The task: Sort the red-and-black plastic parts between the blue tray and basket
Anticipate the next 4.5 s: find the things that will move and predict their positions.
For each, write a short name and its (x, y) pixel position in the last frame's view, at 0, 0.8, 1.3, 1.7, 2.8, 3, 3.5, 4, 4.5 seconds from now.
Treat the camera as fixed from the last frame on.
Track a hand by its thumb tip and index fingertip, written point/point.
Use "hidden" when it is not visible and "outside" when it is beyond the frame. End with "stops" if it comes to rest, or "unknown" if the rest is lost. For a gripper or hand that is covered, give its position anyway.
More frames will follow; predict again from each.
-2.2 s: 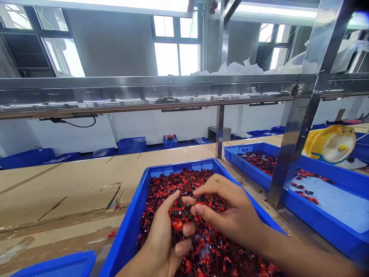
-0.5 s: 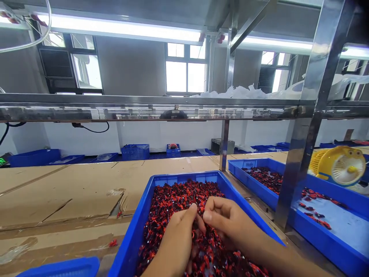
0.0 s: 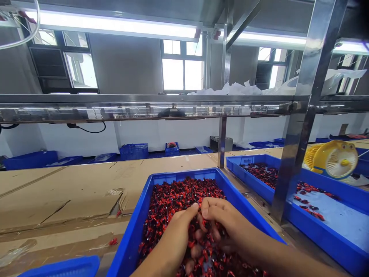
left hand: (198, 202)/(206, 221) (198, 197)/(207, 226) (195, 211)/(206, 225) (198, 199)/(202, 203) (197, 198)/(202, 200) (197, 196)/(203, 201) (193, 209)/(194, 199) (191, 193)/(201, 213) (184, 193)/(204, 217)
right hand: (202, 213)/(207, 224) (198, 215)/(195, 211) (207, 196)/(217, 211) (208, 191)/(206, 202) (209, 198)/(207, 204) (198, 222)/(197, 205) (200, 224)/(198, 215) (202, 224)/(203, 216) (212, 198)/(209, 200)

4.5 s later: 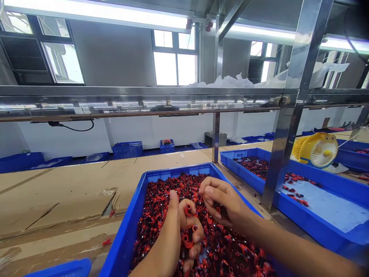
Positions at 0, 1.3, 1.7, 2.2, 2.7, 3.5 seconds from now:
handful of red-and-black plastic parts: (188, 234) (179, 228) (184, 224) (178, 228) (178, 237) (179, 237)
left hand: (177, 189)/(198, 212) (187, 197)/(192, 194) (185, 200)/(189, 193) (182, 198)/(191, 201) (182, 198)/(192, 201) (176, 193)/(192, 208)
right hand: (205, 192)/(202, 195) (205, 184)/(205, 196) (190, 224)/(187, 206) (204, 187)/(204, 202) (185, 235)/(180, 228) (196, 205)/(191, 210)

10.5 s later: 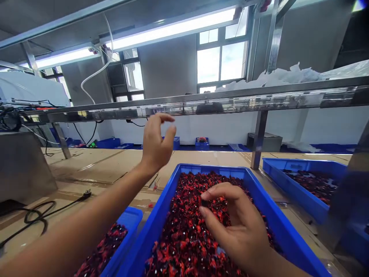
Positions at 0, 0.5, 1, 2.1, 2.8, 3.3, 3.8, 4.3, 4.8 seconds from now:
handful of red-and-black plastic parts: hidden hidden (217, 254) (202, 224) (196, 211) (198, 213) (192, 213) stops
left hand: (174, 129)/(177, 125) outside/(215, 273) (227, 261)/(218, 273) (206, 208)/(208, 218) (204, 208)/(209, 217) (207, 210)/(212, 218) (196, 185)/(204, 197) (197, 187)/(204, 199) (195, 187)/(197, 209)
right hand: (208, 212)/(210, 197) (207, 188)/(208, 184) (205, 189)/(206, 180) (199, 207)/(203, 199) (201, 205)/(198, 204) (203, 207)/(198, 205) (217, 185)/(212, 188) (201, 197)/(201, 187) (206, 201)/(195, 195)

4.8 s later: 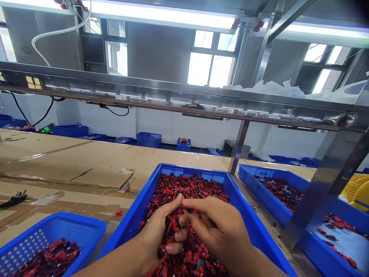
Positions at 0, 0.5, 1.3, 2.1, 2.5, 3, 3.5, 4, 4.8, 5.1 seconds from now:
handful of red-and-black plastic parts: (172, 229) (173, 228) (174, 238) (177, 236) (179, 236) (176, 226) (174, 213) (167, 223) (150, 238) (150, 249)
left hand: (181, 194)/(181, 221) (181, 199)/(183, 214) (185, 200)/(187, 226) unknown
right hand: (194, 213)/(182, 205) (199, 195)/(194, 196) (179, 233)/(176, 222) (181, 240)/(181, 228) (188, 201)/(193, 221) (202, 189)/(197, 198) (181, 215)/(176, 205) (183, 219)/(177, 213) (166, 233)/(165, 245) (163, 265)/(152, 251)

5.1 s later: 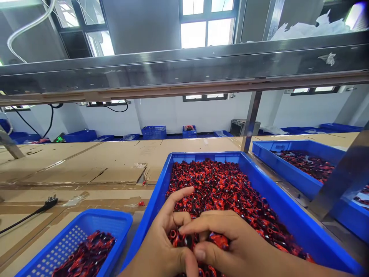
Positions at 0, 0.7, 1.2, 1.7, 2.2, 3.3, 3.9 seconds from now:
handful of red-and-black plastic parts: (178, 239) (172, 239) (180, 232) (182, 245) (172, 239) (181, 234) (181, 242)
left hand: (207, 255)/(189, 190) (187, 213)/(187, 205) (192, 202)/(195, 214) (194, 217)/(197, 208) (185, 216)/(188, 207) (198, 232)/(186, 200) (200, 241)/(195, 210)
right hand: (195, 254)/(181, 242) (201, 245)/(194, 225) (210, 202)/(212, 225) (195, 249)/(186, 240) (198, 231)/(192, 217) (199, 237)/(188, 234) (200, 248)/(192, 245)

